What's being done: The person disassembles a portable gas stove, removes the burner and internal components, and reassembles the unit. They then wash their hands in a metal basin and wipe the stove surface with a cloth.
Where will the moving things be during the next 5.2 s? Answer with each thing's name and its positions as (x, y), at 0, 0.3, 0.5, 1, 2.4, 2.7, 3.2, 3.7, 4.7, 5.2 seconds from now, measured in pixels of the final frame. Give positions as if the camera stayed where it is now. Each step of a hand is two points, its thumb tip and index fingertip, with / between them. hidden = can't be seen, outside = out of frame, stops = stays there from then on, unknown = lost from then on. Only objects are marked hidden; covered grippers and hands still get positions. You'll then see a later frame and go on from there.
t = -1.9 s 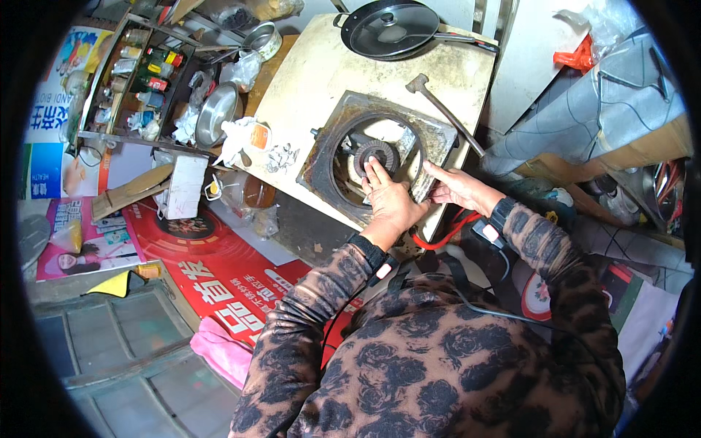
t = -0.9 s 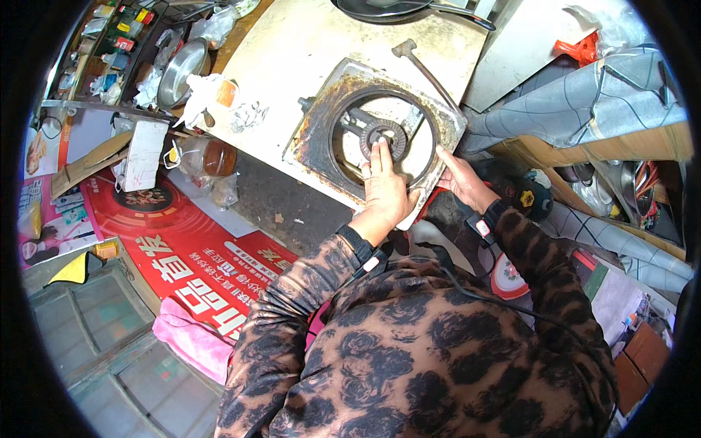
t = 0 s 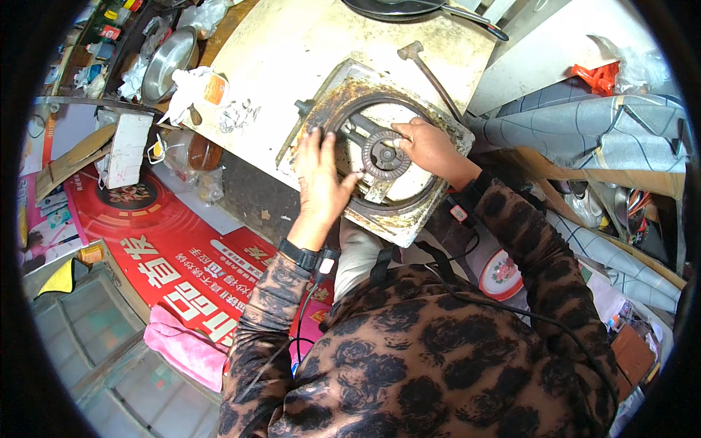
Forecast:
left hand: (353, 174)/(334, 136) (365, 178)/(357, 148) (361, 178)/(354, 145) (331, 196)/(297, 138) (316, 194)/(287, 151) (315, 193)/(287, 149) (374, 178)/(372, 130) (375, 175)/(380, 127) (351, 159)/(346, 123) (305, 245)/(288, 228)
right hand: (401, 143)/(395, 128) (401, 144)/(391, 129) (396, 152)/(392, 123) (374, 177)/(382, 128) (382, 177)/(365, 146) (381, 179)/(362, 142) (457, 146)/(466, 120) (411, 159)/(417, 152) (397, 180)/(373, 137) (406, 172)/(362, 144)

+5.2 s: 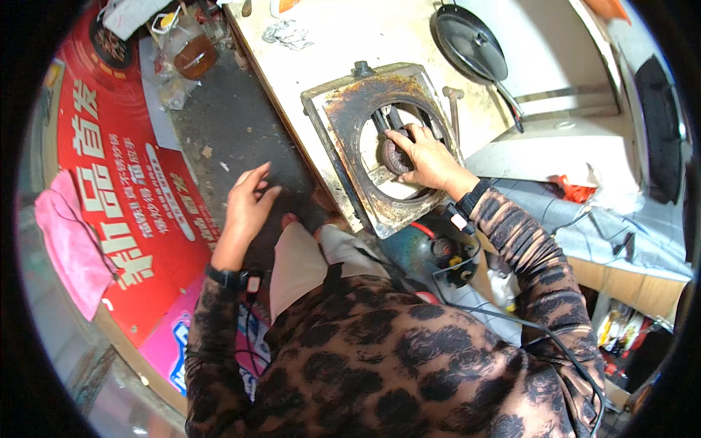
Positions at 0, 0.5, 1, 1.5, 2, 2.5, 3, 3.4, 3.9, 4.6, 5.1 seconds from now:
hammer: (455, 118) (455, 118) (455, 118) (455, 118) (455, 118) (455, 118) (443, 128) (451, 126) (504, 202) (397, 403) (369, 433)
left hand: (275, 190)/(269, 162) (245, 256)/(238, 240) (256, 261)/(249, 246) (228, 239)/(217, 221) (199, 160)/(241, 154) (206, 99)/(267, 95) (164, 123)/(217, 110) (155, 158)/(211, 137) (259, 81)/(324, 97) (532, 325)/(511, 332) (503, 428)/(486, 429)
right hand: (406, 176)/(390, 131) (412, 178)/(400, 129) (414, 177)/(405, 124) (409, 183)/(417, 128) (504, 186)/(486, 177) (496, 178)/(486, 175) (442, 180)/(443, 178) (453, 165)/(455, 176) (491, 245)/(476, 244) (382, 409)/(370, 407) (364, 436)/(354, 436)

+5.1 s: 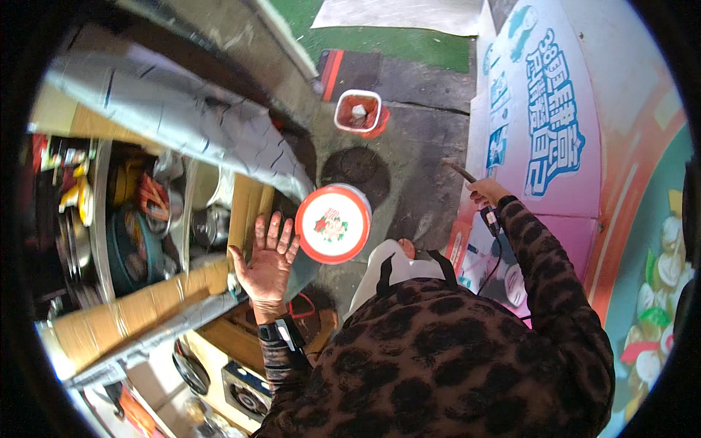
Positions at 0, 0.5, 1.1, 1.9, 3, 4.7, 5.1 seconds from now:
hammer: (461, 172) (478, 122) (480, 63) outside outside outside outside
left hand: (229, 246)/(261, 216) (269, 80)/(299, 68) (313, 33)/(314, 53) outside outside outside outside
right hand: (466, 183)/(472, 195) (496, 130)/(504, 133) (493, 58)/(497, 59) outside outside outside outside

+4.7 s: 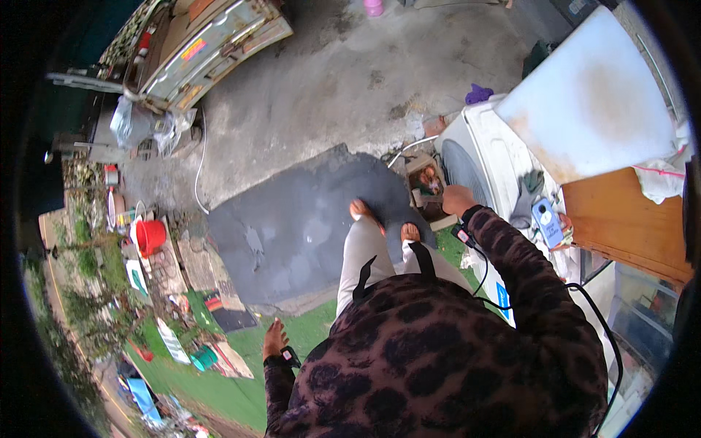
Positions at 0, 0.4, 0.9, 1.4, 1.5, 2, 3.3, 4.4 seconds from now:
hammer: (435, 197) (411, 127) (437, 108) (479, 95) (484, 96) (489, 106) hidden hidden
left hand: (278, 320)/(278, 322) (225, 201)/(229, 204) (232, 132)/(231, 142) (251, 91)/(245, 106) (252, 88)/(246, 102) (267, 60)/(260, 71) (473, 102)/(458, 132) (501, 411)/(481, 416)
right hand: (447, 208)/(450, 206) (422, 142)/(429, 138) (435, 118)/(440, 124) (482, 105)/(484, 107) (487, 105)/(488, 108) (486, 110)/(490, 116) (256, 263)/(250, 257) (294, 342)/(290, 339)

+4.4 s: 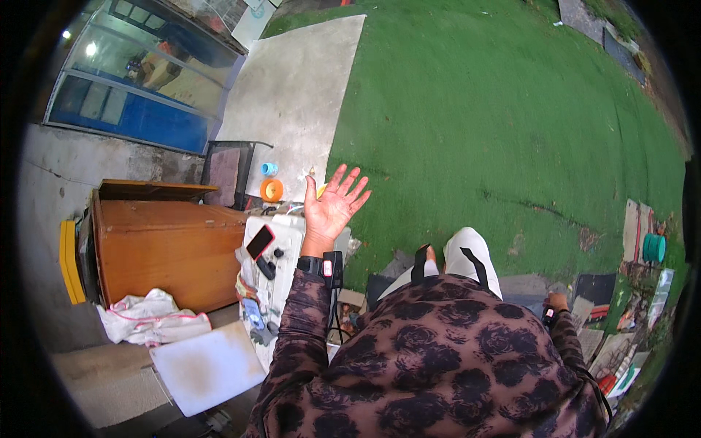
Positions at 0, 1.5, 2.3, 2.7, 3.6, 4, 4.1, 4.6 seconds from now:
left hand: (306, 177)/(344, 167) (269, 45)/(279, 59) (246, 10)/(256, 14) outside outside outside outside outside
right hand: (544, 294)/(545, 296) outside outside outside outside outside outside outside

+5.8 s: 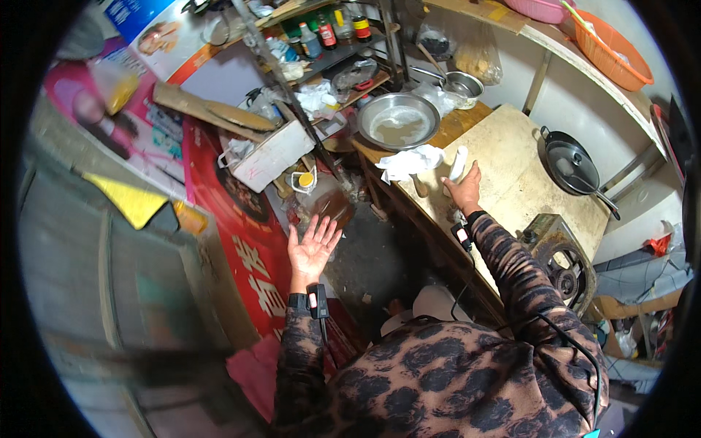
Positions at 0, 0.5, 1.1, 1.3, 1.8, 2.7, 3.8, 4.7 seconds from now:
white spray bottle with orange label: (458, 166) (468, 174) (477, 172) stops
left hand: (290, 224)/(318, 217) (322, 126)/(348, 129) (371, 107)/(382, 119) (378, 111)/(385, 122) (388, 123)/(396, 133) (386, 113)/(399, 121) (385, 113)/(400, 125) (391, 109)/(397, 125)
right hand: (443, 180)/(477, 161) (467, 183)/(472, 167) (473, 179)/(480, 181) (425, 127)/(418, 135) (414, 137)/(408, 140) (404, 116)/(403, 126) (408, 125)/(406, 132) (408, 128)/(411, 133)

